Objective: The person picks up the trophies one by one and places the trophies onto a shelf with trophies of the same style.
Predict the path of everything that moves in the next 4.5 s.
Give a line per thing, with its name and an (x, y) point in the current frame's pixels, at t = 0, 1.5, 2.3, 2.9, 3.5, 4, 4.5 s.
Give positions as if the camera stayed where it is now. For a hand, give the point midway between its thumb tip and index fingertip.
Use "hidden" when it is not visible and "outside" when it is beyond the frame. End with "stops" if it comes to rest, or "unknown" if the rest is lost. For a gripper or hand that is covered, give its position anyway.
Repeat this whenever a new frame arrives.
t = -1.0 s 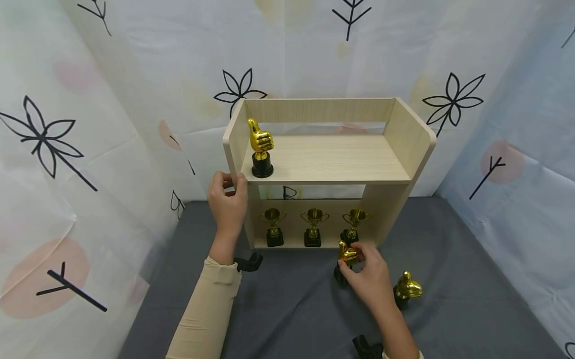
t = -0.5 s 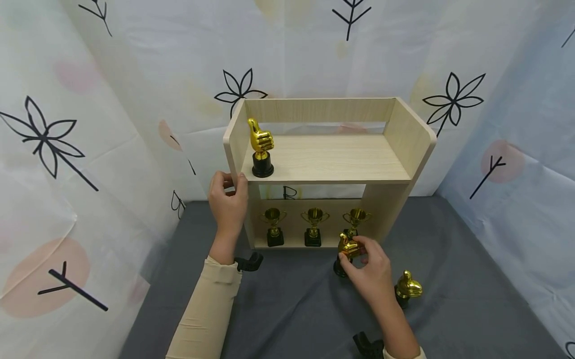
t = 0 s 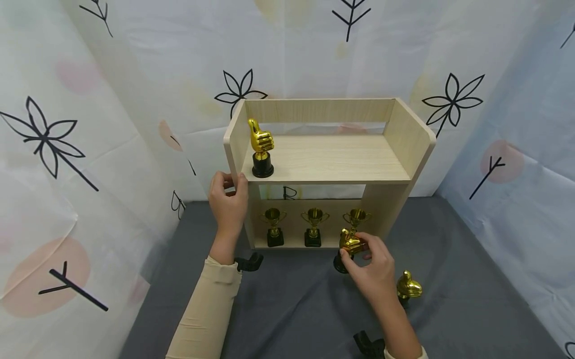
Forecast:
gold thumbs-up trophy: (348, 249) (347, 241) (346, 236) (348, 227) (347, 221) (349, 210) (353, 201)
right hand: (347, 244) (347, 236) (346, 231) (349, 223) (347, 216) (350, 206) (355, 194)

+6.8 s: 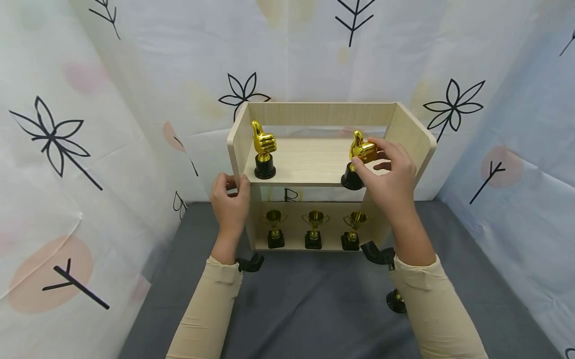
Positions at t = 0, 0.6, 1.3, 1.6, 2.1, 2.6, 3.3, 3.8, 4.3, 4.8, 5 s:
gold thumbs-up trophy: (359, 161) (367, 154) (373, 150) stops
right hand: (361, 148) (367, 141) (376, 136) (378, 136) (378, 137) (378, 138) (378, 140) (377, 142) (377, 147) (377, 152) (379, 153)

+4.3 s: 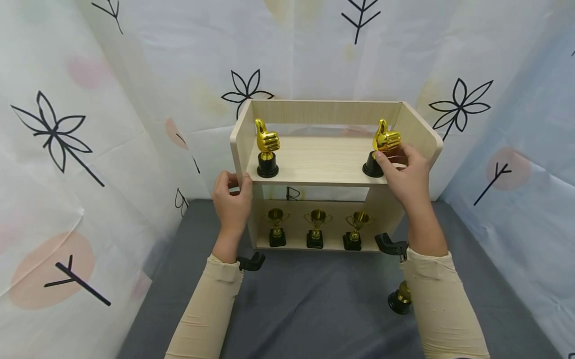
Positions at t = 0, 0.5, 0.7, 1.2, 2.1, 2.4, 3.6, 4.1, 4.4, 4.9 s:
right hand: (382, 147) (382, 152) (383, 153) (385, 160) (387, 176) (387, 181) (395, 204) (398, 213) (400, 219) (401, 228)

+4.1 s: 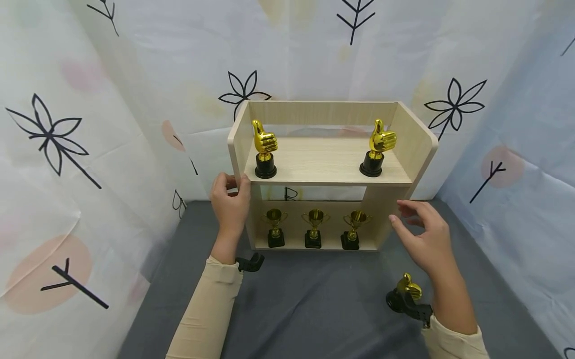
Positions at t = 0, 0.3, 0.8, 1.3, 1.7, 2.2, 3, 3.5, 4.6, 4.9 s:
right hand: (395, 212) (397, 218) (398, 227) (399, 235) (401, 242) (403, 249) (404, 259) (405, 270) (404, 279) (403, 280)

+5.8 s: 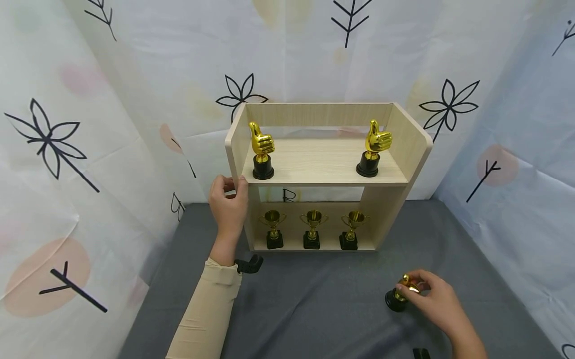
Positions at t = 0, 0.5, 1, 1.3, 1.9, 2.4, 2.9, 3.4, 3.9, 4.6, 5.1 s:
gold thumbs-up trophy: (402, 293) (402, 292) (403, 293) (403, 293) (403, 292) (403, 293) (401, 292) (400, 289) (399, 288) (398, 285) (397, 279)

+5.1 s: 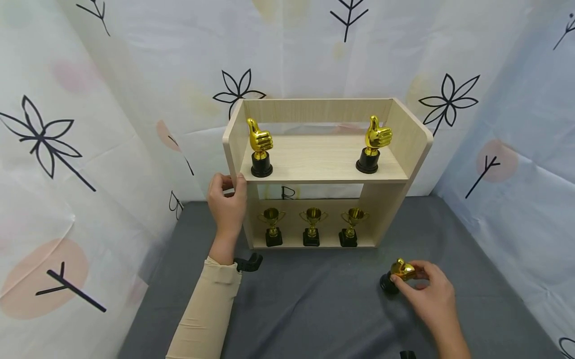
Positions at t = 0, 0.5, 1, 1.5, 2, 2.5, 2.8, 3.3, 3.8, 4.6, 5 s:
gold thumbs-up trophy: (397, 276) (394, 267) (393, 259) (391, 252) (385, 247) (383, 244) (378, 240) (372, 235) (368, 234) (374, 222) (376, 220)
right hand: (401, 273) (396, 263) (396, 256) (394, 248) (389, 243) (386, 240) (379, 235) (374, 231) (369, 229) (377, 220) (379, 217)

